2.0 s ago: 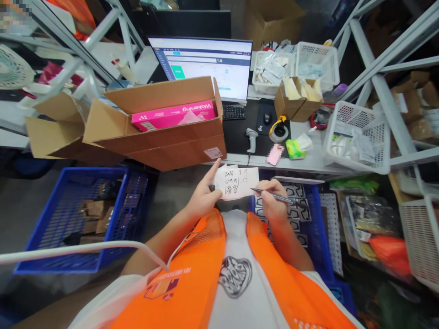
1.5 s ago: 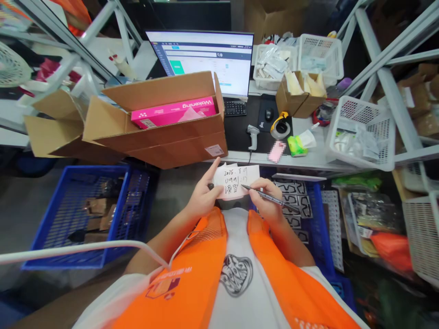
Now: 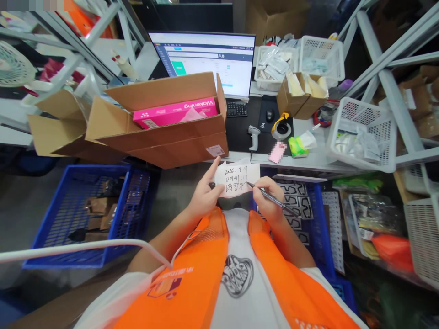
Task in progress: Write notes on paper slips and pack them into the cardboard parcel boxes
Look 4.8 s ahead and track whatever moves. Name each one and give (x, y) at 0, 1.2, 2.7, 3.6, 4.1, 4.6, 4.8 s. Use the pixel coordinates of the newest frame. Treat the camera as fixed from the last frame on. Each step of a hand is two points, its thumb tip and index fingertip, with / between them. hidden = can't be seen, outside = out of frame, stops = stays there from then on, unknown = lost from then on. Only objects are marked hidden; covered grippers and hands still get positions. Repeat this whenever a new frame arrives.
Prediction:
black marker pen: (268, 196) (271, 199) (264, 201) (235, 201) (215, 204) (152, 189) (124, 158)
white label with three handwritten lines: (237, 180) (238, 182) (240, 177) (239, 169) (213, 165) (125, 184) (104, 185)
folded strip of white labels with yellow mark: hidden hidden hidden hidden hidden (135, 165) (125, 167)
black pen cap: (212, 186) (212, 186) (218, 188) (222, 183) hidden hidden hidden
left hand: (224, 185)/(218, 158) (225, 186)/(220, 159) (226, 181)/(228, 160) (226, 168)/(225, 161) (200, 182)/(191, 165) (102, 186)/(108, 177) (79, 186)/(84, 172)
right hand: (255, 189)/(256, 191) (258, 192)/(260, 195) (247, 198)/(248, 195) (227, 200)/(222, 190) (208, 200)/(212, 208) (143, 179)/(129, 180) (116, 167)/(121, 155)

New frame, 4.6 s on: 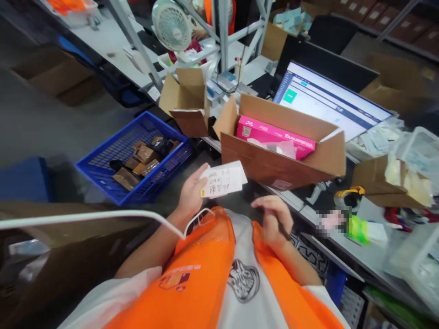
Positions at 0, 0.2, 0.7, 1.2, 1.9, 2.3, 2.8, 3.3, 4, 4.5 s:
black marker pen: (281, 228) (238, 162) (236, 155) (211, 159) (218, 158) (217, 156) (213, 153) (209, 148) (214, 146) (240, 173)
white label with three handwritten lines: (222, 181) (208, 172) (203, 159) (216, 144) (212, 136) (211, 135) (204, 133) (200, 127) (207, 129) (244, 159)
folded strip of white labels with yellow mark: (239, 170) (233, 168) (217, 161) (198, 153) hidden hidden hidden hidden hidden (225, 155)
left hand: (212, 175)/(210, 164) (198, 164)/(194, 147) (187, 142)/(196, 143) (208, 145)/(214, 145) (202, 147)/(206, 134) (201, 147)/(205, 133) (197, 145)/(203, 131) (192, 137)/(193, 113) (197, 135)/(205, 132) (230, 148)/(231, 148)
right hand: (266, 205)/(258, 200) (229, 165)/(235, 155) (220, 151)/(225, 157) (206, 151)/(205, 148) (209, 150)/(209, 156) (211, 152)/(208, 155) (207, 149)/(206, 153) (205, 143)/(201, 147) (206, 141)/(204, 145) (232, 164)/(230, 166)

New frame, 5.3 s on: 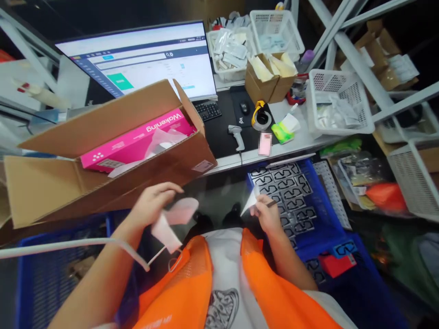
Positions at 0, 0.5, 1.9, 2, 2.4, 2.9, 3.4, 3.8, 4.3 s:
black marker pen: (271, 204) (243, 193) (216, 179) (215, 178) (213, 174) (212, 173) (211, 172) hidden hidden
white label with three handwritten lines: (250, 202) (231, 183) (207, 173) (206, 171) (205, 169) (203, 168) (202, 167) (199, 169) (204, 164)
folded strip of white labels with yellow mark: (171, 224) (219, 208) (198, 191) (198, 189) (198, 187) (199, 187) (199, 183) (189, 187) (115, 224)
left hand: (176, 196)/(180, 196) (221, 193)/(219, 190) (195, 171)/(193, 171) (196, 170)/(193, 170) (194, 168)/(191, 168) (194, 167)/(191, 168) (193, 165)/(190, 166) (179, 167)/(169, 162) (101, 183)/(86, 178)
right hand: (253, 203)/(254, 206) (233, 191)/(233, 193) (211, 178)/(211, 180) (210, 176)/(210, 178) (209, 172)/(209, 174) (207, 171)/(207, 173) (205, 170)/(205, 173) (203, 171)/(201, 169) (186, 175)/(184, 173)

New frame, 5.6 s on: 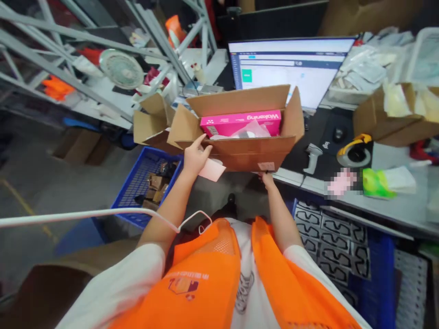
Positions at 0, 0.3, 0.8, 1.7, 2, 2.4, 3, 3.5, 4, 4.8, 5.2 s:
black marker pen: hidden hidden hidden (128, 159) (118, 161) (111, 151) (100, 138) (106, 144) (106, 148) (97, 139) (95, 142)
folded strip of white labels with yellow mark: (212, 170) (192, 184) (160, 179) (123, 169) (111, 168) (84, 152) (87, 138) (97, 149) (102, 156) (92, 146) (93, 147)
left hand: (209, 147)/(204, 137) (171, 164)/(173, 161) (137, 162)/(151, 164) (115, 173)/(123, 174) (100, 170)/(110, 171) (80, 159)/(85, 159) (79, 146)/(85, 146) (86, 143)/(100, 147) (100, 148)/(108, 149) unknown
right hand: (261, 172)/(258, 172) (244, 179)/(244, 180) (159, 182)/(171, 169) (122, 167)/(130, 167) (112, 168)/(121, 168) (83, 152)/(92, 142) (89, 138)/(104, 140) (97, 144)/(108, 147) (97, 151)/(107, 144) (90, 140)/(100, 143) (88, 144)/(97, 147)

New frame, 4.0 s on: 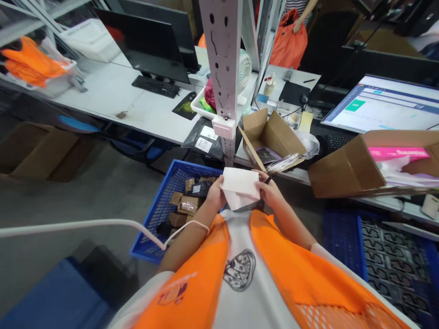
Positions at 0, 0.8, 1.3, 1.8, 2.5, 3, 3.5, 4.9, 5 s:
black marker pen: (268, 179) (268, 168) (267, 172) hidden hidden (270, 199) (327, 202) outside outside
folded strip of white labels with yellow mark: (241, 187) (245, 176) (245, 176) (241, 184) (235, 196) (255, 201) (298, 198) outside outside
right hand: (255, 183)/(251, 172) (253, 169)/(256, 171) (251, 174)/(253, 177) (245, 187)/(248, 191) (243, 194)/(242, 194) (259, 199)/(260, 193) (320, 200)/(319, 195) outside outside

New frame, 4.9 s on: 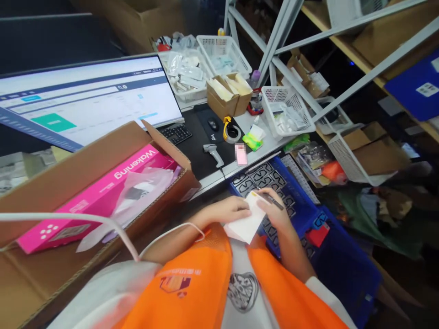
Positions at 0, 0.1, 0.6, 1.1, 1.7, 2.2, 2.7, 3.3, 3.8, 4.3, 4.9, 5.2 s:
black marker pen: (271, 200) (277, 198) (287, 165) (286, 162) (282, 183) (286, 182) (283, 181) (287, 179) (288, 177) (291, 176) (294, 177) (310, 178)
folded strip of white labels with yellow mark: (247, 219) (253, 214) (266, 175) (256, 177) (261, 186) (264, 186) (264, 186) (265, 186) (265, 186) (266, 186) (269, 187) (271, 187)
left hand: (251, 213)/(244, 219) (260, 204)/(254, 210) (247, 177)/(245, 182) (253, 182)/(248, 175) (262, 196)/(263, 182) (265, 195)/(267, 182) unknown
right hand: (260, 200)/(260, 194) (261, 197)/(263, 191) (278, 166)/(280, 162) (281, 163)/(276, 158) (271, 184)/(272, 183) (273, 183)/(273, 184) (271, 181)/(271, 182) (276, 180)/(276, 182) (276, 177)/(276, 178) (280, 178)/(279, 178) (284, 177)/(284, 178) (301, 170)/(293, 167)

